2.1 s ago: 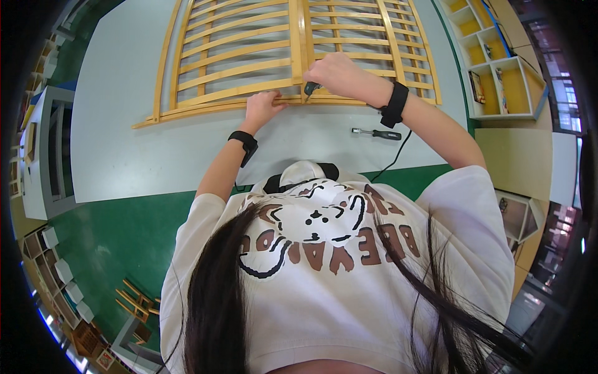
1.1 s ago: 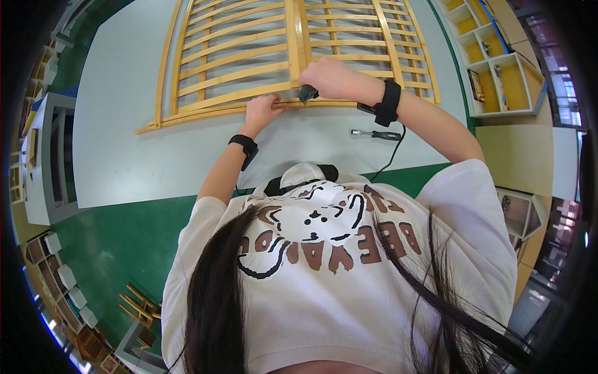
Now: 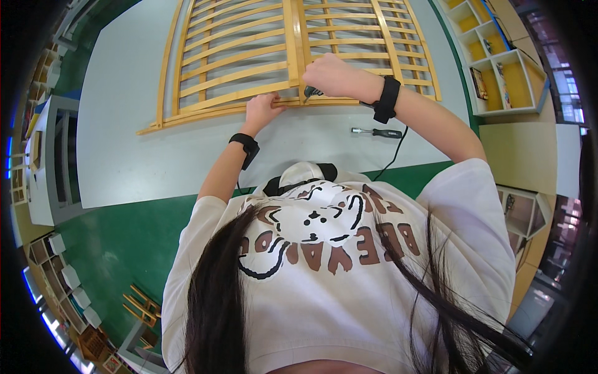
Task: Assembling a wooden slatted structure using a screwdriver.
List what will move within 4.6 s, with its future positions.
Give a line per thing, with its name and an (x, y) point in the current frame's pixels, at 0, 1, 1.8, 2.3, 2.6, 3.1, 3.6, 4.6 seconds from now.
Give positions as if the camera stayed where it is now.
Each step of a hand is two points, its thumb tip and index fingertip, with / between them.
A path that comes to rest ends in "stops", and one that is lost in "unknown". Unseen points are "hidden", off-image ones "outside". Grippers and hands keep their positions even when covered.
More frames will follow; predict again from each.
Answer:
left hand: (286, 108)/(277, 100) (284, 109)/(275, 100) (259, 109)/(248, 102) stops
right hand: (321, 82)/(318, 80) (313, 83)/(317, 80) (314, 87)/(313, 81) (307, 86)/(307, 74) (303, 93)/(302, 84) (316, 95)/(319, 89) (322, 76)/(322, 73) (307, 82)/(307, 80)

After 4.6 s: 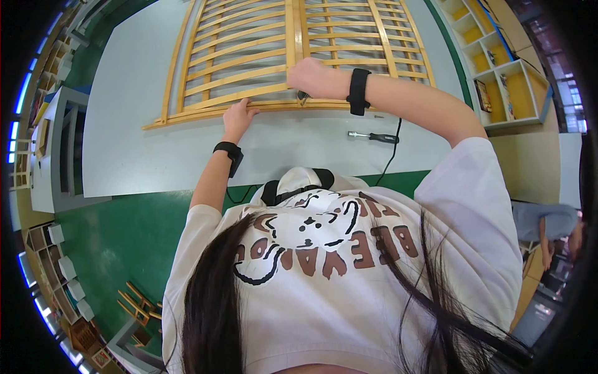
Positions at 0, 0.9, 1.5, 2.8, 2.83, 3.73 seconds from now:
dark green folding hex key set: (303, 93) (309, 95) (314, 87) (310, 95) (311, 94) (339, 95)
left hand: (258, 109)/(249, 102) (257, 109)/(247, 103) (258, 110)/(247, 105) (299, 108)/(300, 100) stops
right hand: (304, 84)/(304, 82) (319, 89)/(321, 83) (327, 78)/(326, 77) (318, 89)/(319, 85) (319, 88)/(319, 85) (350, 88)/(350, 86)

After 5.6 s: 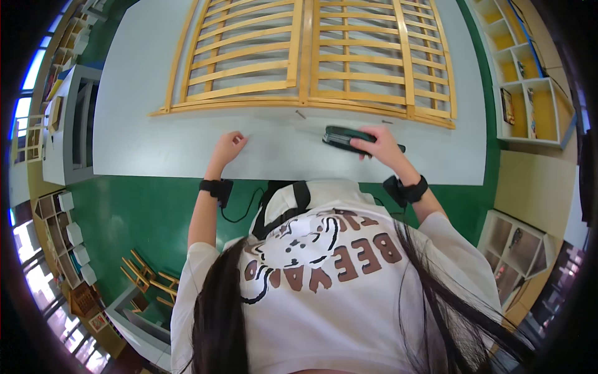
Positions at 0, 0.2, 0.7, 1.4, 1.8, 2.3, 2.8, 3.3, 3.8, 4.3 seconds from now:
dark green folding hex key set: (348, 139) (340, 156) (295, 165) (292, 179) (285, 164) (245, 152) (176, 116) (159, 111) stops
left hand: (248, 139)/(244, 139) (233, 150)/(230, 152) (190, 157)/(191, 156) (172, 132)/(171, 129) (171, 118)/(171, 105) (178, 115)/(177, 106) stops
right hand: (352, 142)/(353, 142) (342, 155)/(342, 161) (298, 160)/(299, 169) (294, 175)/(298, 185) (286, 162)/(291, 170) (243, 153)/(253, 154) (174, 119)/(185, 115) (162, 114)/(164, 108) (165, 108)/(166, 104) (165, 111)/(166, 103)

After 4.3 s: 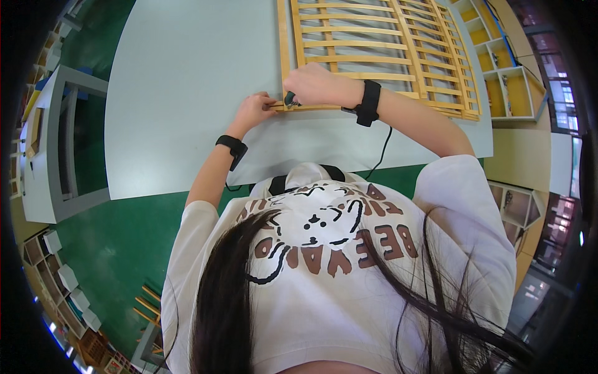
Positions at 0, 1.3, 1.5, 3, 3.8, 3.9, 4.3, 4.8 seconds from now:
right hand: (299, 99)/(300, 89) (285, 101)/(296, 93) (284, 104)/(297, 93) (281, 95)/(301, 89) (286, 100)/(291, 99) (288, 101)/(293, 100) (302, 106)/(300, 100) (303, 95)/(295, 88)

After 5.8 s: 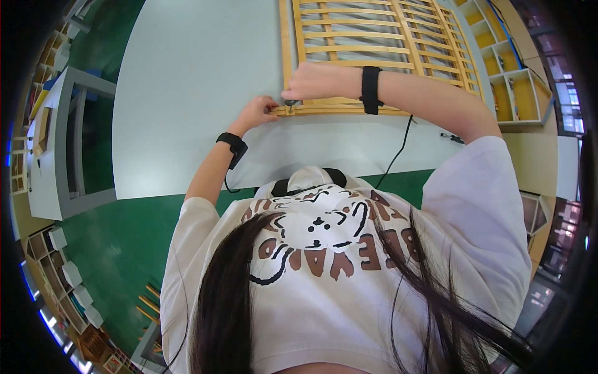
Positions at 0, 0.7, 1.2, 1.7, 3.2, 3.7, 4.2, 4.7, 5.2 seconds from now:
dark green folding hex key set: (291, 101) (290, 98) (288, 99) (279, 101) (289, 100) (293, 99) (292, 94) (286, 82) (294, 81)
left hand: (275, 119)/(277, 107) (267, 117)/(272, 107) (266, 118)/(272, 106) (267, 117)/(273, 106) (272, 116)/(270, 106) (271, 116)/(269, 107) (270, 114)/(266, 106) (270, 116)/(269, 102) (271, 116)/(265, 110)
right hand: (300, 99)/(303, 88) (297, 103)/(306, 88) (301, 103)/(294, 85) (294, 95)/(291, 89) (302, 114)/(303, 101) (294, 115)/(296, 108) (297, 113)/(294, 104) (278, 106)/(279, 102) (291, 106)/(293, 95)

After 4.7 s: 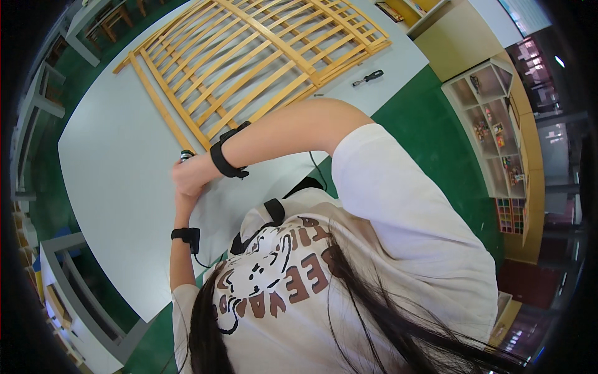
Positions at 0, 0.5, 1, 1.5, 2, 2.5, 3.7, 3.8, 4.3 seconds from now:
dark green folding hex key set: (187, 155) (192, 150) (195, 145) (197, 158) (199, 171) (201, 172) (194, 171) (195, 171) (207, 175)
right hand: (195, 178)/(193, 175) (204, 171)/(200, 160) (205, 168)/(202, 161) (204, 167)/(204, 160) (205, 162)/(203, 157) (206, 159)/(203, 155) (204, 159)/(195, 155) (203, 159)/(194, 156) (198, 166)/(198, 165)

